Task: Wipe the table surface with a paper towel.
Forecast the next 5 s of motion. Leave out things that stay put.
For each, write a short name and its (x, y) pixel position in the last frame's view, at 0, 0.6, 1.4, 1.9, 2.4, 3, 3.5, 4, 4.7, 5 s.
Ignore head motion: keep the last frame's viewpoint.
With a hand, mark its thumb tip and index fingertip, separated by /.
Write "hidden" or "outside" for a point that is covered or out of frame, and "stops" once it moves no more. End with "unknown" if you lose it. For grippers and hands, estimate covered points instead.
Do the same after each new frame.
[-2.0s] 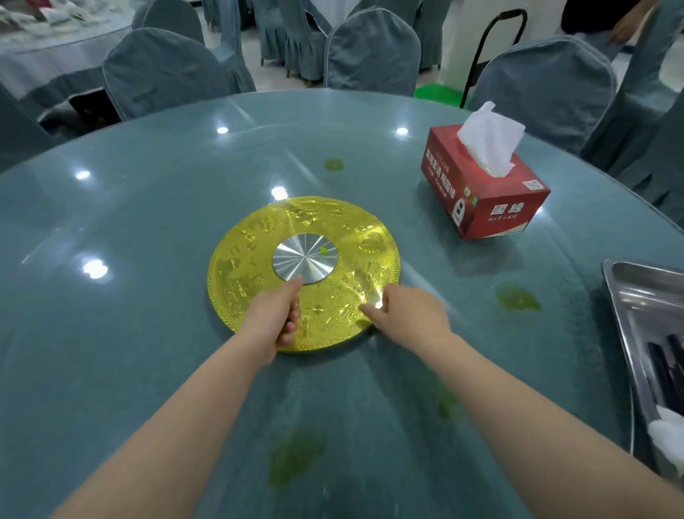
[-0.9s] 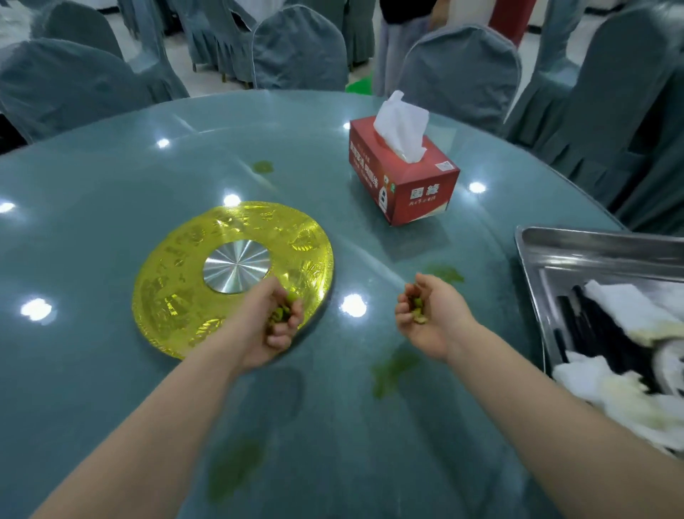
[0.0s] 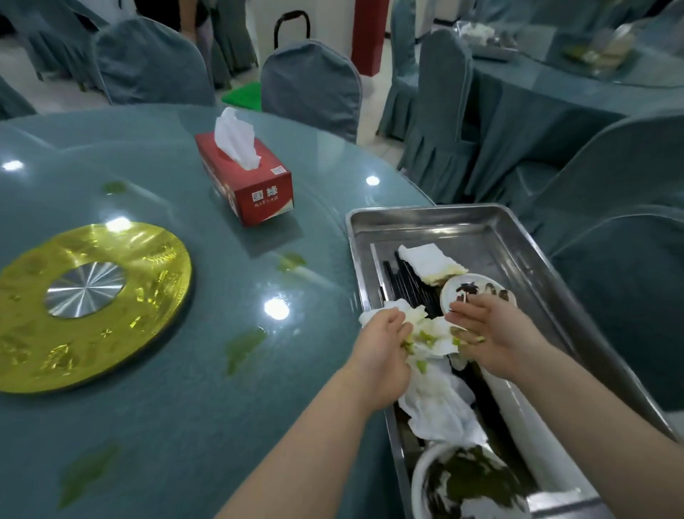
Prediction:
glass turntable with gold centre: (84, 289) (84, 289) (78, 293) (77, 294) (82, 292) (64, 299) stops
red tissue box: (244, 180) (244, 180) (273, 215) (286, 271) (280, 326) (224, 406) (202, 438) (170, 459) outside outside
white paper tissue: (236, 139) (236, 139) (274, 170) (303, 216) (303, 264) (270, 322) (281, 298) (261, 335) (205, 339) (132, 403)
handful of green food scraps: (416, 351) (429, 344) (429, 344) (429, 344) (429, 344) hidden hidden hidden hidden hidden
handful of green food scraps: (457, 338) (432, 347) (432, 347) (432, 347) (432, 347) hidden hidden hidden hidden hidden
left hand: (401, 314)/(409, 317) (275, 431)/(273, 381) outside/(178, 481) outside outside outside outside/(76, 495) outside/(44, 516) outside outside
right hand: (463, 300)/(443, 307) (344, 363)/(327, 346) (278, 508)/(240, 487) outside/(230, 510) (229, 517)/(209, 501) (233, 380)/(218, 356) (211, 401)/(236, 399) (187, 441)/(195, 436) (22, 475)/outside outside

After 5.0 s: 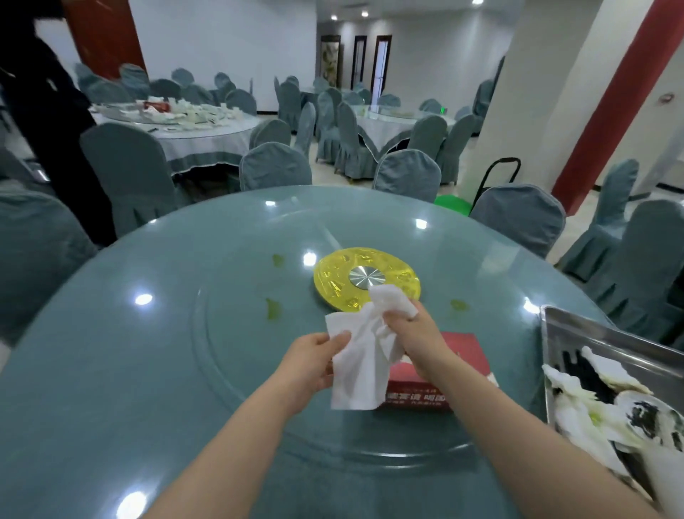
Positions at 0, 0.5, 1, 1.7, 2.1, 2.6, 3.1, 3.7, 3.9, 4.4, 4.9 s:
red tissue box: (438, 375) (438, 375) (438, 375) (438, 375) (438, 375) (450, 349) (474, 328) (484, 322) (484, 322) (489, 307) (488, 292)
white paper tissue: (367, 345) (290, 342) (295, 339) (317, 377) (334, 380) (367, 381) (400, 360) (404, 389) (421, 360) (439, 373) (426, 370)
left hand: (347, 333)/(352, 346) (241, 350)/(243, 350) (276, 344)/(297, 344) (283, 382)/(281, 365) (263, 396)/(257, 371) (290, 407)/(288, 391) (300, 417)/(271, 357) (322, 423)/(288, 364) (322, 428)/(294, 368) (304, 404)/(291, 364) (316, 408)/(294, 371)
right hand: (387, 316)/(384, 306) (329, 314)/(342, 332) (297, 328)/(294, 331) (332, 381)/(317, 371) (324, 407)/(335, 373) (368, 388)/(373, 385) (413, 374)/(400, 351) (416, 413)/(407, 400) (425, 373)/(420, 358) (445, 390)/(439, 374) (437, 391)/(423, 367)

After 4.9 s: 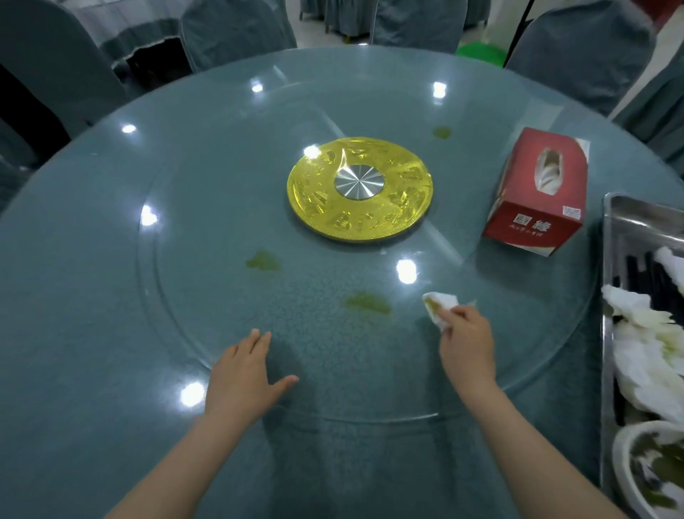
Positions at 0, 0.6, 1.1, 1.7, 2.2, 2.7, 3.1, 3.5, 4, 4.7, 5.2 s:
red tissue box: (539, 192) (534, 162) (543, 184) (543, 184) (543, 184) (543, 184) (541, 201) (523, 245) (487, 269) (487, 276) (495, 271)
white paper tissue: (439, 308) (487, 286) (495, 279) (441, 375) outside outside outside outside stops
white paper tissue: hidden hidden hidden hidden hidden hidden hidden hidden (463, 270) (562, 265) (503, 267)
left hand: (297, 370)/(267, 324) (316, 361)/(259, 311) (300, 359)/(248, 305) (291, 358)/(250, 312) (394, 343)/(378, 286) (447, 286)/(431, 241) (461, 254)/(445, 215) (496, 280)/(460, 225) (458, 309)/(435, 238) stops
right hand: (454, 333)/(435, 304) (496, 304)/(494, 275) (512, 300)/(494, 274) (471, 397)/(435, 377) outside (581, 249)/(584, 214) (528, 229)/(524, 210) (500, 265)/(480, 254) (475, 254)/(472, 252) (542, 258)/(572, 254) (481, 261)/(477, 254)

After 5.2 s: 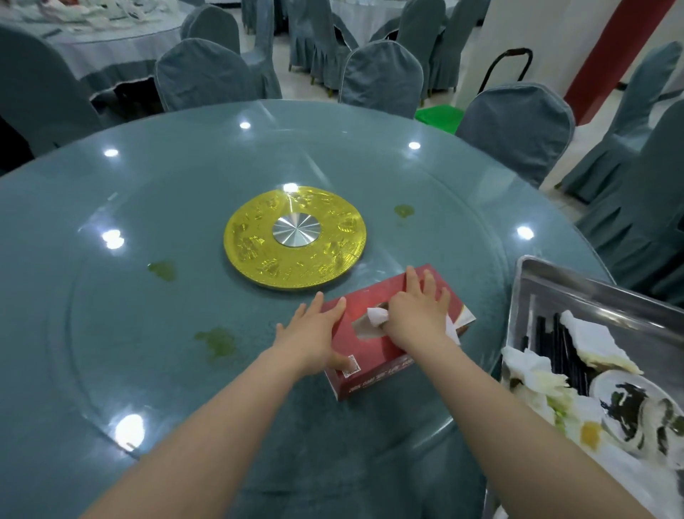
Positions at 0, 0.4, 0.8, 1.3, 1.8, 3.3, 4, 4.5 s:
red tissue box: (391, 332) (395, 328) (396, 326) (392, 330) (371, 357) stops
white paper tissue: (411, 324) (420, 320) (421, 316) (418, 298) (350, 312) (200, 388) (220, 408) (288, 412)
flat white paper tissue: hidden hidden hidden (388, 313) (395, 343) (402, 349) stops
left hand: (354, 367)/(344, 293) (365, 365)/(348, 292) (367, 363)/(350, 291) (369, 362)/(352, 291) (326, 349)/(310, 280) (158, 407)/(163, 403) (129, 413)/(125, 393) (123, 431)/(126, 399)
right hand: (391, 317)/(390, 310) (397, 315)/(399, 314) (397, 306)/(398, 308) (436, 287)/(431, 280) (379, 299)/(371, 296) (248, 341)/(257, 318) (246, 393)/(231, 382) (272, 445)/(273, 400)

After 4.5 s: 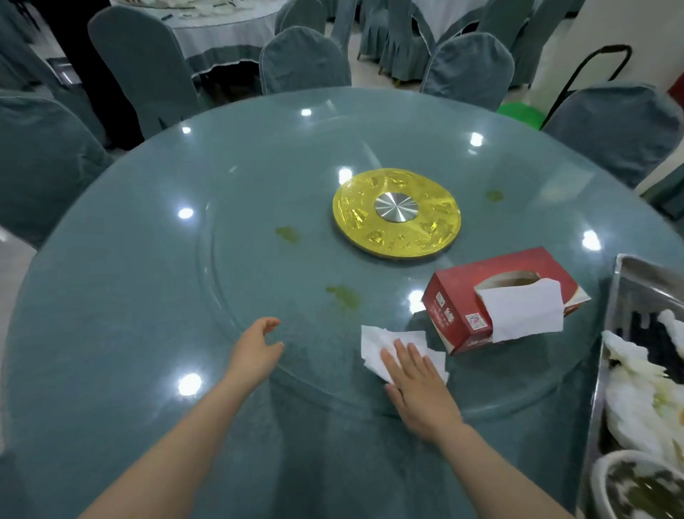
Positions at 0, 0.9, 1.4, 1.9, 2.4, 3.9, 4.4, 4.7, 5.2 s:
red tissue box: (502, 300) (528, 262) (534, 259) (541, 236) (541, 204) (534, 187) (534, 187) (525, 175) (476, 142)
white paper tissue: (402, 355) (395, 302) (464, 333) (408, 334) (488, 324) (465, 281) (402, 334) (452, 346) (478, 349)
flat white paper tissue: (523, 309) (556, 261) (562, 253) (567, 224) (559, 187) (550, 169) (550, 169) (539, 154) (487, 122)
left hand: (278, 345)/(276, 323) (315, 361)/(269, 299) (328, 361)/(280, 303) (326, 353)/(316, 324) (304, 338)/(277, 276) (345, 359)/(306, 296) (339, 353)/(301, 292) (366, 361)/(333, 311) (362, 355)/(354, 319)
right hand: (388, 379)/(388, 345) (361, 316)/(380, 290) (430, 351)/(450, 322) (373, 357)/(391, 321) (452, 327)/(480, 312) (424, 282)/(450, 266) (385, 353)/(379, 325) (433, 360)/(426, 335) (468, 360)/(468, 332)

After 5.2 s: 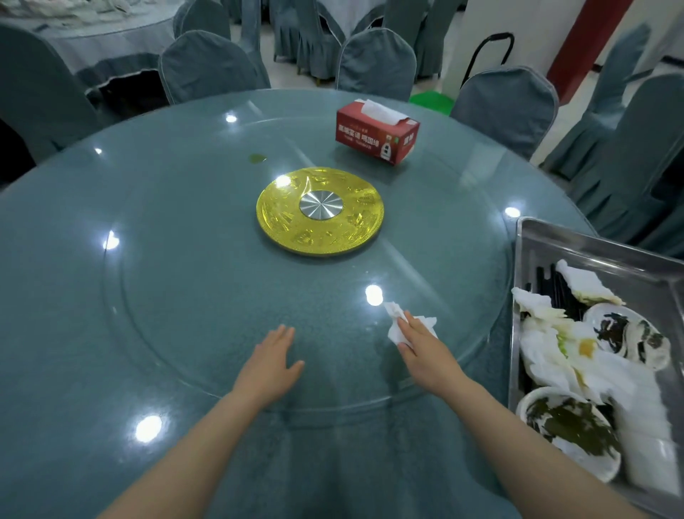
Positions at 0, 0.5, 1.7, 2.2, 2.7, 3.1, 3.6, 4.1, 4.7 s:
red tissue box: (376, 132) (313, 122) (177, 184) (170, 213) stops
white paper tissue: (409, 326) (402, 326) (412, 339) (410, 313) (352, 271) (318, 302) (340, 319) (376, 268) (320, 360)
flat white paper tissue: (383, 112) (316, 103) (165, 162) (155, 192) stops
left hand: (302, 357)/(290, 323) (283, 376)/(269, 343) (208, 360)/(160, 314) (243, 376)/(192, 323) (247, 378)/(195, 325) (244, 374)/(193, 320) (242, 374)/(191, 321) (242, 376)/(192, 321) (223, 362)/(189, 311)
right hand: (401, 339)/(399, 312) (395, 338)/(391, 312) (386, 350)/(389, 323) (380, 324)/(387, 300) (315, 288)/(332, 264) (290, 336)/(293, 303) (329, 357)/(328, 322) (346, 285)/(367, 263) (332, 386)/(299, 355)

